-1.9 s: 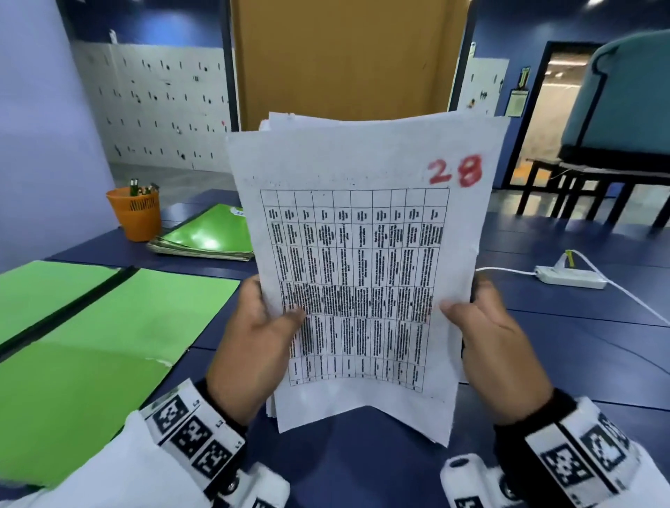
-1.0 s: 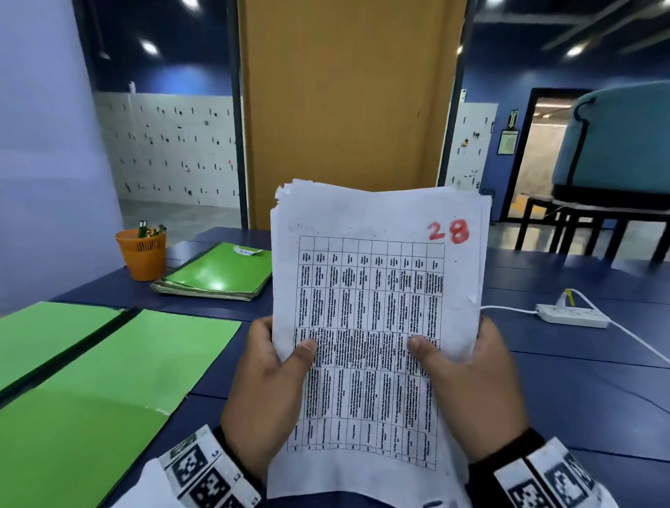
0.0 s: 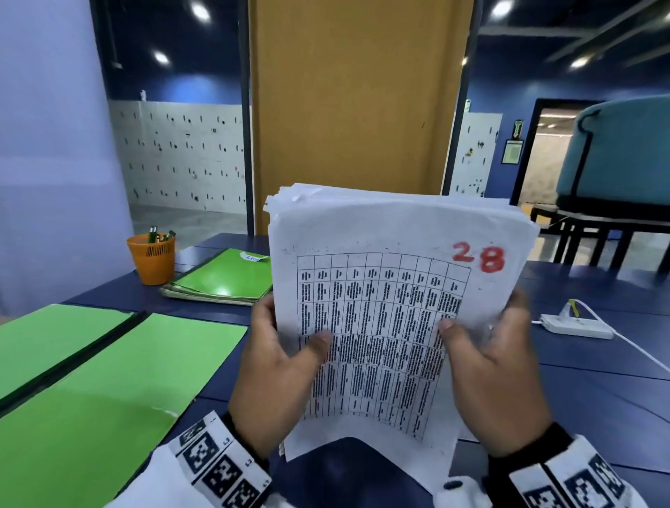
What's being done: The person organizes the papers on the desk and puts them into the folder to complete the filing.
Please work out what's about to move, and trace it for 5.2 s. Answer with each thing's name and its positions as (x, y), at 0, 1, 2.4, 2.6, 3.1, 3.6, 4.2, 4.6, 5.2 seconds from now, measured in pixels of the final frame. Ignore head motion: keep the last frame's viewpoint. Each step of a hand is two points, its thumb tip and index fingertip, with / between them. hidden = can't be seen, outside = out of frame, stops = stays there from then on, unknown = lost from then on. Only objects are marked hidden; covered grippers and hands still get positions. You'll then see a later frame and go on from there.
stack of printed papers marked 28: (383, 330) (375, 326) (310, 329) (242, 286) (142, 277) (208, 306) (194, 298) (255, 331) (287, 325)
green folder with black spine: (94, 390) (94, 390) (94, 390) (94, 390) (78, 433) (221, 448) (265, 447) (294, 452) (307, 447)
left hand: (323, 335)/(298, 295) (312, 372)/(311, 336) (250, 358)/(270, 337) (187, 325)/(213, 301) (91, 311)/(100, 294) (153, 339)/(175, 324) (138, 333)/(157, 324) (210, 361)/(219, 349) (244, 347)/(247, 339)
right hand: (444, 325)/(466, 287) (437, 356)/(444, 325) (361, 340)/(376, 311) (345, 309)/(336, 324) outside/(102, 487) outside/(368, 448) outside/(386, 405) outside/(394, 402) outside/(404, 408)

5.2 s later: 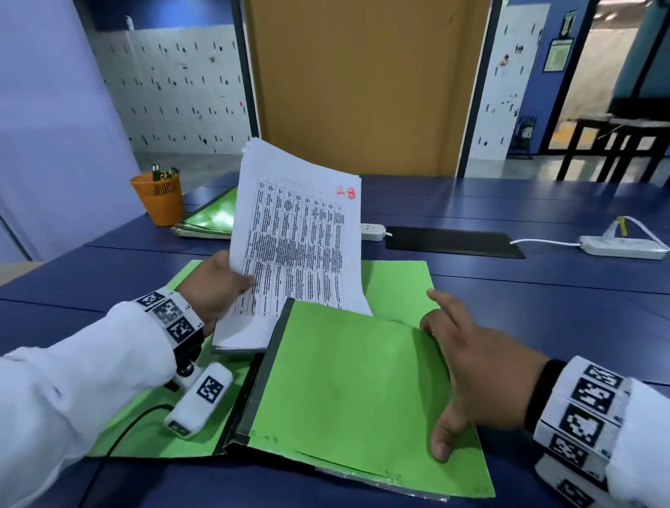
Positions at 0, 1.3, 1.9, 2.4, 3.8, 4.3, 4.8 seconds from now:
stack of printed papers marked 28: (296, 253) (353, 301) (366, 303) (362, 303) (355, 303) (355, 303) hidden
green folder with black spine: (319, 372) (308, 381) (316, 376) (302, 375) (251, 369) (349, 362) (365, 360)
left hand: (255, 279)/(258, 271) (298, 325)/(313, 343) (309, 352)/(306, 353) (301, 350)/(288, 323) unknown
right hand: (437, 476)/(425, 332) (429, 469)/(443, 378) (430, 456)/(437, 381) (411, 416)/(431, 358) (376, 412)/(359, 369) (408, 349)/(387, 343) (433, 355)/(441, 347)

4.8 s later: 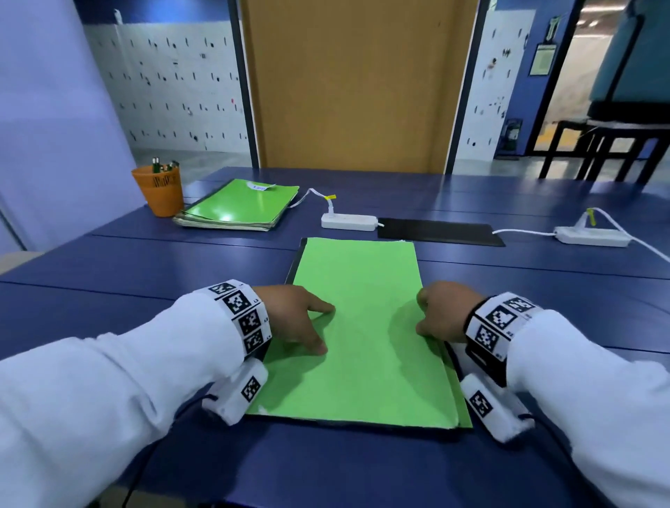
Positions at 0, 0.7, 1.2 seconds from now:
green folder with black spine: (361, 325) (352, 318) (248, 265)
left hand: (328, 350)/(333, 304) (317, 306)/(298, 286) (193, 246)/(210, 229)
right hand: (420, 325)/(428, 319) (407, 315)/(425, 310) (304, 277)/(316, 261)

